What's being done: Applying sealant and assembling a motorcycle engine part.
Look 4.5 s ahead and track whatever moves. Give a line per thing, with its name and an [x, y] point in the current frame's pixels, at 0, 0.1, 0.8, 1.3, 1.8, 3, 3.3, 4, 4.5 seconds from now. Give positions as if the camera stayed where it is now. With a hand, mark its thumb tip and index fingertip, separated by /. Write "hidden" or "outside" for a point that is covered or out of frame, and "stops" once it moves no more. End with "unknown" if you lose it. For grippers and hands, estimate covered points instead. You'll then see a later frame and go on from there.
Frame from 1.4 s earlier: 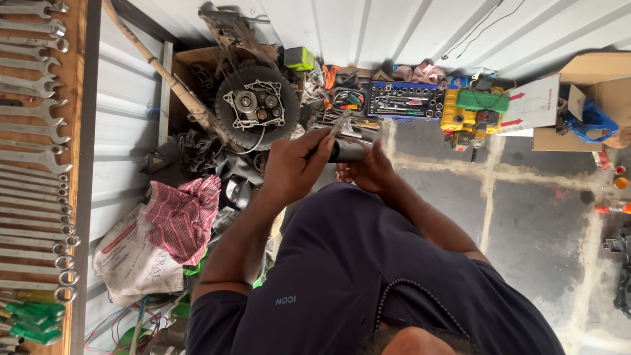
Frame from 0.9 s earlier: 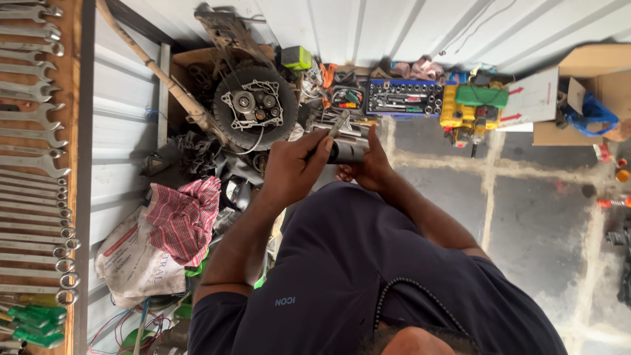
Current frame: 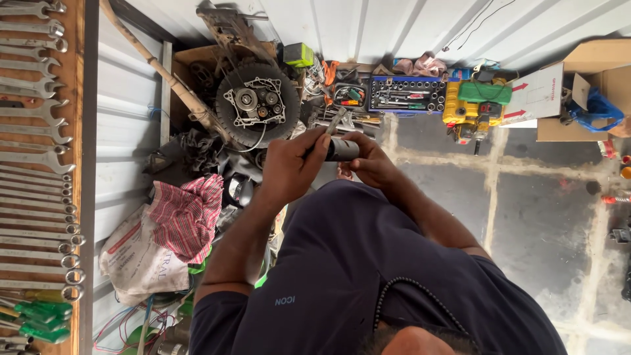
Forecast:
dark grey cylindrical metal part: [339, 150] [341, 153] [343, 154] [339, 146] [340, 145] [330, 130] [337, 141] stops
slim flat metal tool: [333, 124] [333, 130] [338, 127] [332, 117] [332, 114] [312, 99] [332, 110] [335, 104] [336, 109]
left hand: [326, 138]/[330, 128] [326, 138]/[329, 128] [330, 138]/[333, 127] [325, 128]/[327, 119] [324, 126]/[326, 116] [308, 112]/[310, 101] [323, 121]/[324, 108] [328, 116]/[328, 108] [329, 120]/[327, 113]
right hand: [357, 153]/[341, 141] [360, 132]/[338, 148] [366, 126]/[332, 146] [366, 132]/[340, 145] [359, 132]/[336, 146] [342, 141]/[340, 125] [368, 118]/[331, 134] [354, 152]/[342, 130] [358, 135]/[334, 152]

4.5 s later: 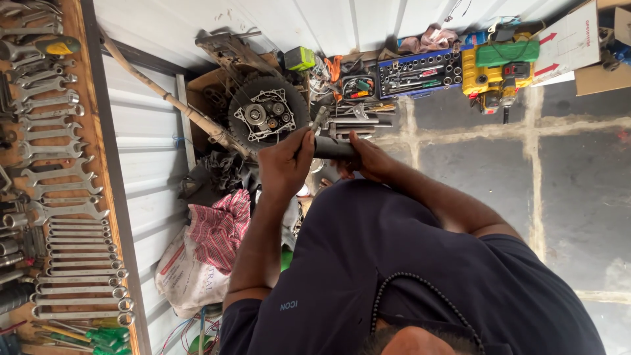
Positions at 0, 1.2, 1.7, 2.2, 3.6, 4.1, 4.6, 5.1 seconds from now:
dark grey cylindrical metal part: [333, 148] [310, 158] [287, 160] [261, 168] [247, 147] [282, 114] [326, 108] [339, 119]
slim flat metal tool: [317, 121] [280, 134] [261, 143] [231, 150] [213, 126] [251, 90] [313, 105] [338, 112]
left hand: [311, 133]/[310, 126] [274, 143]/[282, 136] [255, 152]/[259, 142] [223, 162]/[228, 153] [205, 134]/[224, 131] [243, 101]/[256, 99] [311, 113]/[310, 109] [336, 120]/[332, 111]
right hand: [352, 138]/[334, 157] [325, 173]/[327, 150] [312, 145]/[301, 162] [298, 165]/[283, 170] [269, 173]/[264, 158] [312, 108]/[301, 126] [318, 118]/[312, 86] [350, 104]/[361, 115]

